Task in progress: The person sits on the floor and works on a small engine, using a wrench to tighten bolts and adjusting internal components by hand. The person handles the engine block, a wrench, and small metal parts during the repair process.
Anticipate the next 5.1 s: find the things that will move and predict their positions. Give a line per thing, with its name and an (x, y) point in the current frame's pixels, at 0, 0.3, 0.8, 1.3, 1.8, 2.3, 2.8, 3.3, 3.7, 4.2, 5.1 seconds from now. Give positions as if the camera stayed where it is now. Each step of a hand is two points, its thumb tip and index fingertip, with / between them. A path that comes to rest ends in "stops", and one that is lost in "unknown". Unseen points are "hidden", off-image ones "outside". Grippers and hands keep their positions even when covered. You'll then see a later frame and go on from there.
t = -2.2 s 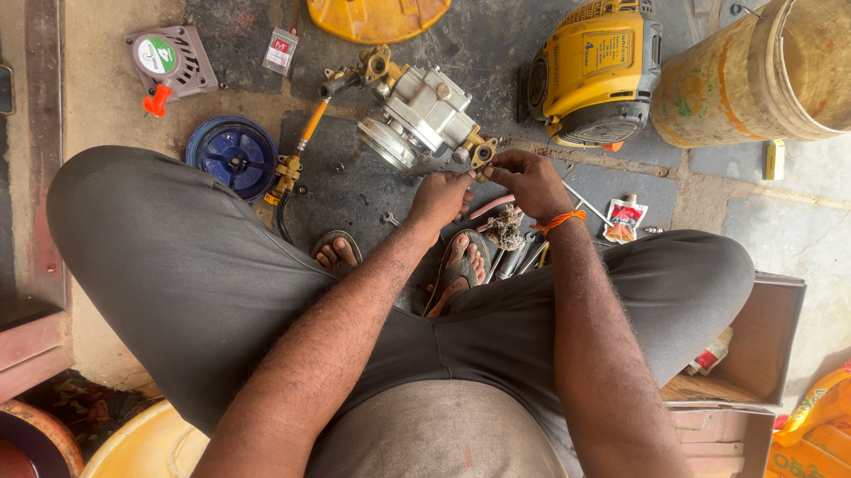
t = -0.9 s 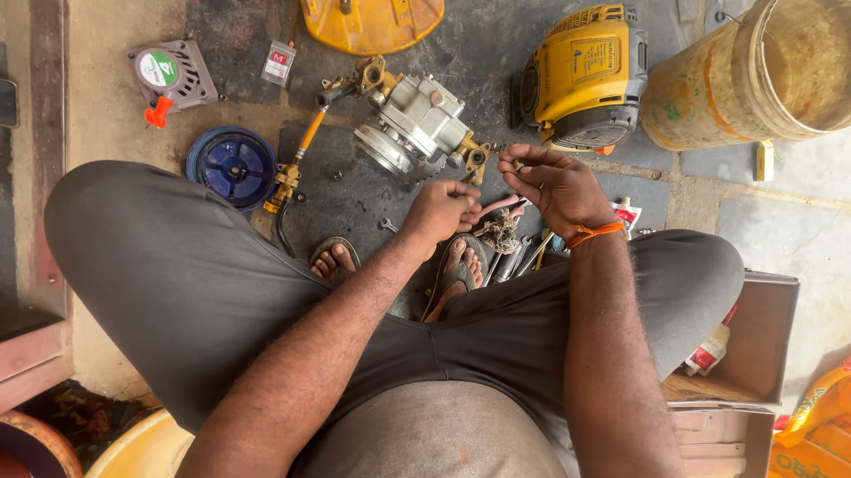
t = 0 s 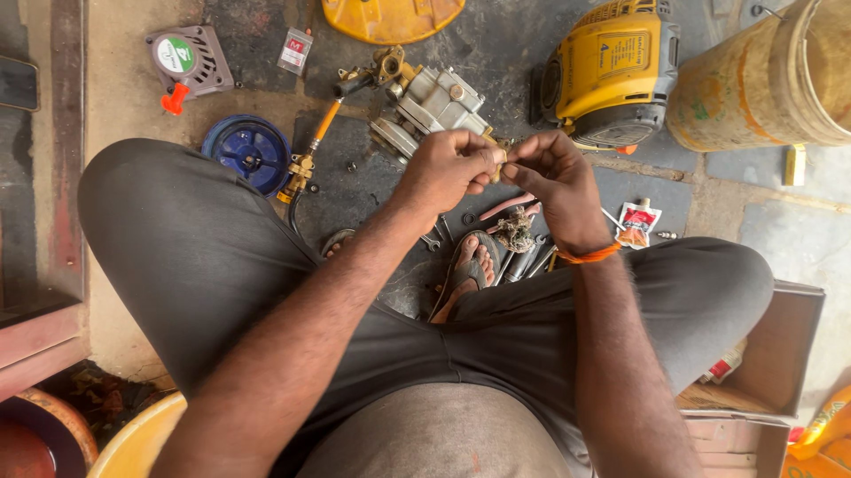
small brass flange fitting: (495, 163) (474, 160) (436, 153) (451, 149) (456, 180) (463, 190) (453, 194) (459, 192) hidden hidden hidden
thin dark metal pick tool: hidden hidden hidden hidden hidden (499, 180) (534, 181) (521, 161) (516, 163) (514, 164) (503, 195)
left hand: (500, 153)/(496, 156) (431, 136)/(427, 141) (435, 123)/(450, 134) (442, 116)/(465, 126) (458, 147)/(472, 160) (480, 157)/(486, 177) (479, 165)/(478, 171) (477, 160)/(480, 164) (483, 159)/(486, 160) (476, 186)/(481, 172) (478, 176)/(485, 183)
right hand: (514, 172)/(519, 157) (450, 246)/(457, 234) (440, 222)/(438, 207) (447, 236)/(437, 233) (482, 185)/(485, 167) (505, 189)/(504, 178) (554, 161)/(542, 151) (542, 162)/(543, 153) (520, 168)/(522, 158) (556, 166)/(545, 153) (528, 170)/(515, 168)

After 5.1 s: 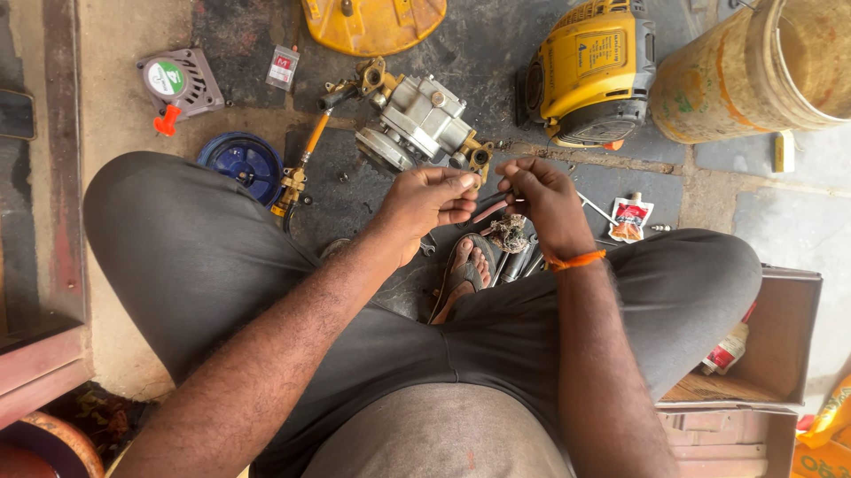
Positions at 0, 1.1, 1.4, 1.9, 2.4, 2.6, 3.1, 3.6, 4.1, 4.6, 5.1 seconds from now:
small brass flange fitting: hidden (438, 193) (437, 193) (439, 194) (447, 194) (464, 193) (475, 171) (480, 175) (452, 176) hidden hidden
thin dark metal pick tool: (493, 197) (500, 167) (494, 165) (493, 177) hidden hidden hidden hidden hidden hidden hidden
left hand: (466, 179)/(473, 186) (451, 167)/(451, 183) (448, 165)/(450, 180) (451, 164)/(453, 180) (458, 165)/(464, 179) (464, 153)/(482, 182) (422, 116)/(488, 158) (459, 140)/(494, 161) (479, 173)/(481, 168) (491, 181)/(493, 179) (482, 175)/(469, 188)
right hand: (516, 170)/(503, 169) (502, 157)/(500, 150) (498, 154)/(493, 146) (506, 157)/(503, 154) (506, 215)/(521, 208) (504, 234)/(506, 220) (488, 251)/(488, 237) (496, 268)/(494, 257) (521, 188)/(508, 195) (516, 172)/(498, 198) (485, 190)/(480, 177)

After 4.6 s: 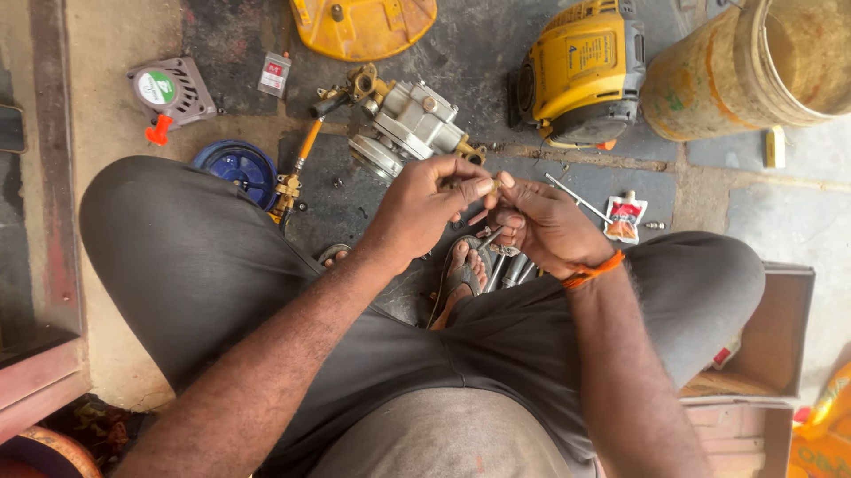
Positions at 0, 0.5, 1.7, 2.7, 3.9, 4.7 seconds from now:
slim steel rod: (489, 238) hidden (492, 155) (491, 154) (508, 151) (504, 179)
left hand: (485, 186)/(487, 183) (476, 180)/(463, 193) (440, 162)/(445, 182) (460, 178)/(446, 170) (464, 193)/(487, 154) (462, 166)/(476, 152)
right hand: (509, 176)/(493, 202) (480, 194)/(475, 182) (487, 160)/(486, 151) (487, 161)/(486, 151) (493, 165)/(505, 150) (490, 188)/(497, 177)

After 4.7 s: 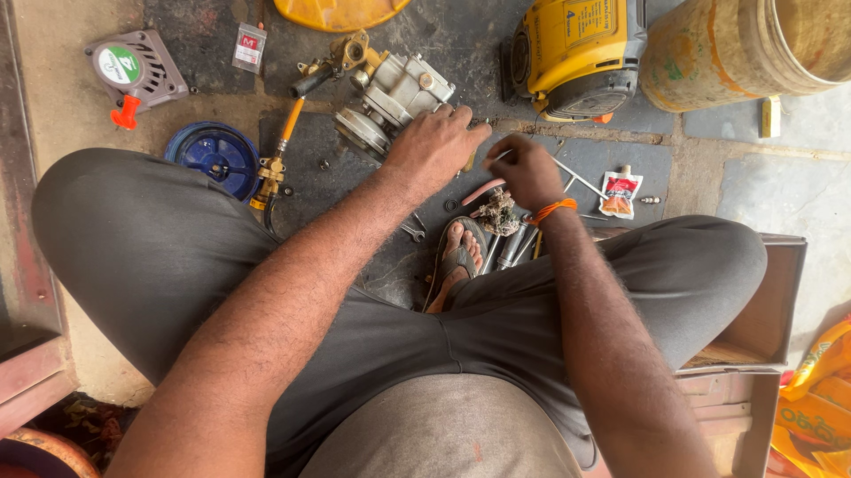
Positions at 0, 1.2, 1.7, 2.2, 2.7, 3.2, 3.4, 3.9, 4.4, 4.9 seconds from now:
left hand: (456, 144)/(471, 129) (460, 144)/(477, 130) (465, 142)/(484, 126) (461, 167)/(477, 128) (462, 169)/(476, 128) (463, 169)/(476, 130) (462, 166)/(477, 131) stops
right hand: (486, 166)/(493, 155) (475, 163)/(483, 150) (480, 163)/(490, 151) (513, 160)/(515, 137) (524, 156)/(518, 146) (516, 157)/(511, 143) (510, 155)/(503, 136) (508, 152)/(498, 136) (502, 151)/(497, 148) (499, 142)/(494, 140)

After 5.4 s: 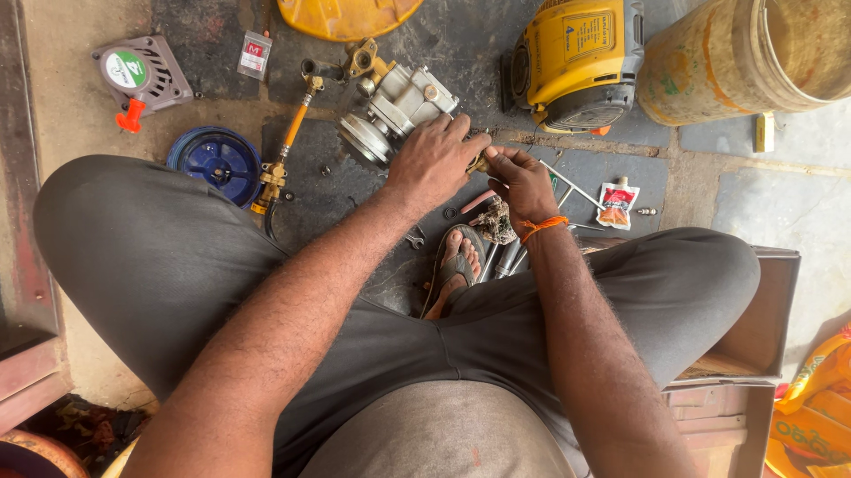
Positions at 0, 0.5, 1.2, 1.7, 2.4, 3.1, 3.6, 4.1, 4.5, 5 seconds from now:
slim steel rod: (496, 178) (499, 179) (498, 175) (500, 176) (501, 177) (499, 175) (500, 166) (496, 161) stops
left hand: (465, 172)/(481, 138) (465, 171)/(480, 137) (464, 169)/(484, 136) (461, 170)/(482, 135) (462, 167)/(484, 135) (464, 169)/(484, 135) (469, 174)/(481, 141) (469, 174)/(482, 137) (468, 171)/(483, 138) (468, 117)/(471, 87)
right hand: (493, 151)/(490, 154) (503, 155)/(494, 155) (494, 150)/(488, 150) (498, 151)/(491, 154) (500, 151)/(490, 152) (491, 152)/(484, 151) (504, 154)/(494, 146) (505, 164)/(500, 157) (507, 162)/(502, 157) (498, 171)/(495, 164)

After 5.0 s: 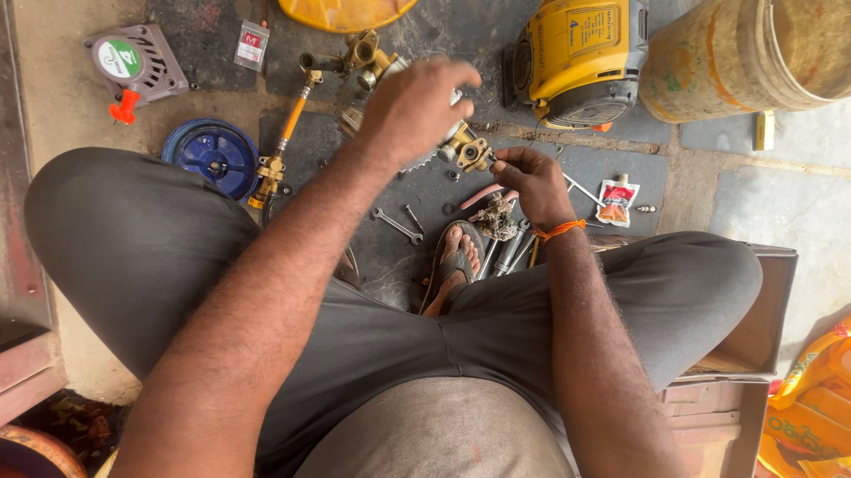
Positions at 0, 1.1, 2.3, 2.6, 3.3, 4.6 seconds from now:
left hand: (471, 112)/(473, 82) (474, 173)/(459, 206) (473, 162)/(440, 155) (457, 142)/(457, 160) (457, 125)/(453, 149) (446, 127)/(449, 149)
right hand: (499, 166)/(496, 159) (506, 151)/(499, 157) (504, 131)/(490, 171) (508, 147)/(493, 166) (505, 135)/(494, 163) (502, 116)/(485, 144)

